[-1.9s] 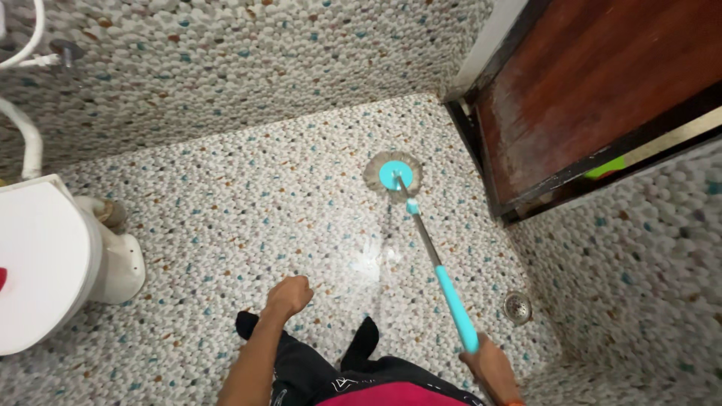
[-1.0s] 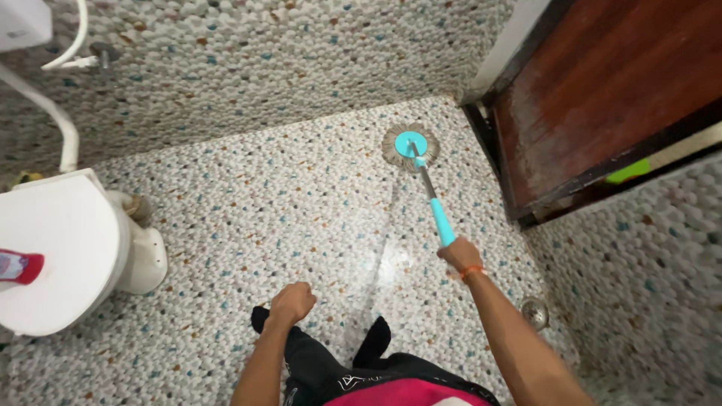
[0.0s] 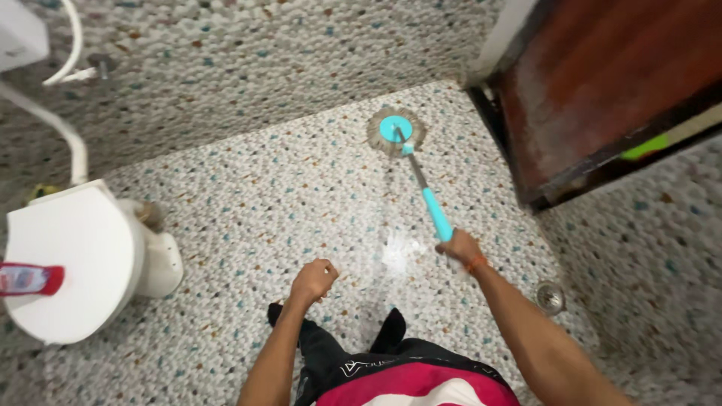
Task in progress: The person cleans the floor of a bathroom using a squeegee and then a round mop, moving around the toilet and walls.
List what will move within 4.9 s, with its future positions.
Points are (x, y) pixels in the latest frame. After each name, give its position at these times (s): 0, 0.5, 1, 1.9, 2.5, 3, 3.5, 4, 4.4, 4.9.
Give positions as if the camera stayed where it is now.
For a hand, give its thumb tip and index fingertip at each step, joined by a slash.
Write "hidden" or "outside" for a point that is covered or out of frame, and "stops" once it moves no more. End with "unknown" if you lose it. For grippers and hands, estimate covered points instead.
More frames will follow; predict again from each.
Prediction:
round mop with turquoise handle: (421, 179) (431, 201) (434, 221) (439, 220) (414, 195) (416, 187) (415, 236) (377, 172) (399, 206) (392, 217)
left hand: (334, 271)/(332, 277) (321, 278)/(318, 282) (315, 289)/(314, 289) (299, 293)/(297, 292) (295, 299)/(294, 297) (293, 310)/(290, 308) (318, 290)/(316, 289) (289, 313)/(289, 311) (293, 293)/(292, 292) (308, 281)/(306, 279)
right hand: (438, 250)/(450, 246) (463, 286)/(474, 279) (467, 313)/(480, 307) (478, 316)/(489, 305) (433, 268)/(445, 264) (437, 263)/(448, 255) (463, 336)/(472, 318) (400, 228)/(409, 221) (442, 296)/(451, 278) (447, 302)/(452, 283)

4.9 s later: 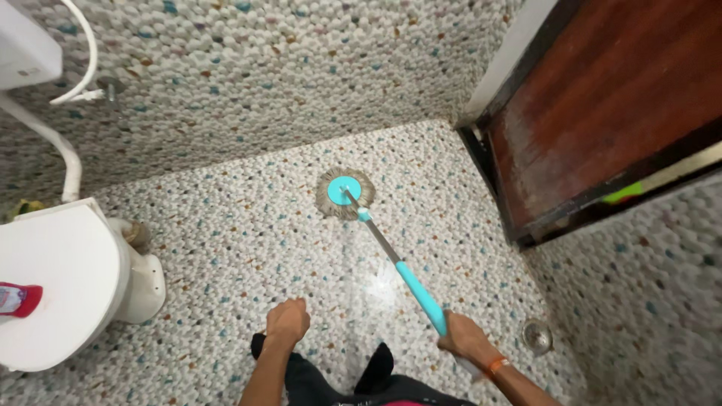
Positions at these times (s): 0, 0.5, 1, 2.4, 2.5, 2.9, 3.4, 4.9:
round mop with turquoise handle: (389, 250) (360, 200) (408, 294) (409, 304) (410, 292) (353, 216) (378, 261) (388, 292)
left hand: (301, 312)/(300, 310) (282, 328)/(281, 325) (313, 317)/(312, 315) (316, 316)/(314, 314) (315, 314)/(313, 312) (307, 314)/(303, 311) (300, 318)/(298, 316) (310, 322)/(310, 320)
right hand: (442, 342)/(447, 322) (394, 263)/(401, 251) (482, 394)/(488, 359) outside/(507, 379) (498, 396)/(501, 367) (399, 280)/(405, 268) (470, 344)/(465, 312) (488, 377)/(487, 351)

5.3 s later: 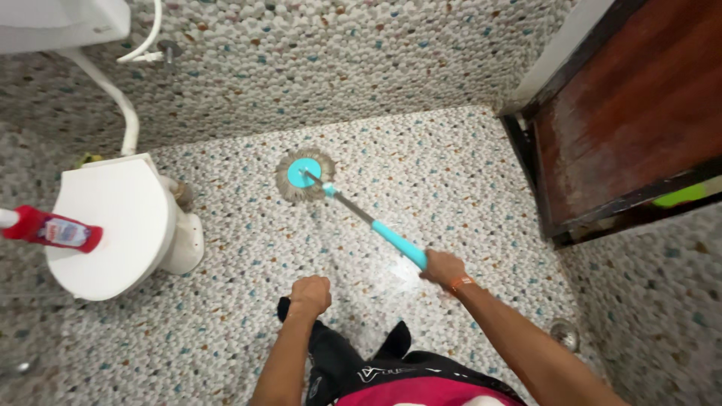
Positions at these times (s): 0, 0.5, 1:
round mop with turquoise handle: (363, 215) (369, 218) (399, 244)
left hand: (322, 292)/(321, 290) (293, 306)/(292, 304) (275, 323)/(272, 319)
right hand: (422, 276)/(429, 263) (436, 285)/(444, 272) (477, 321)/(486, 307)

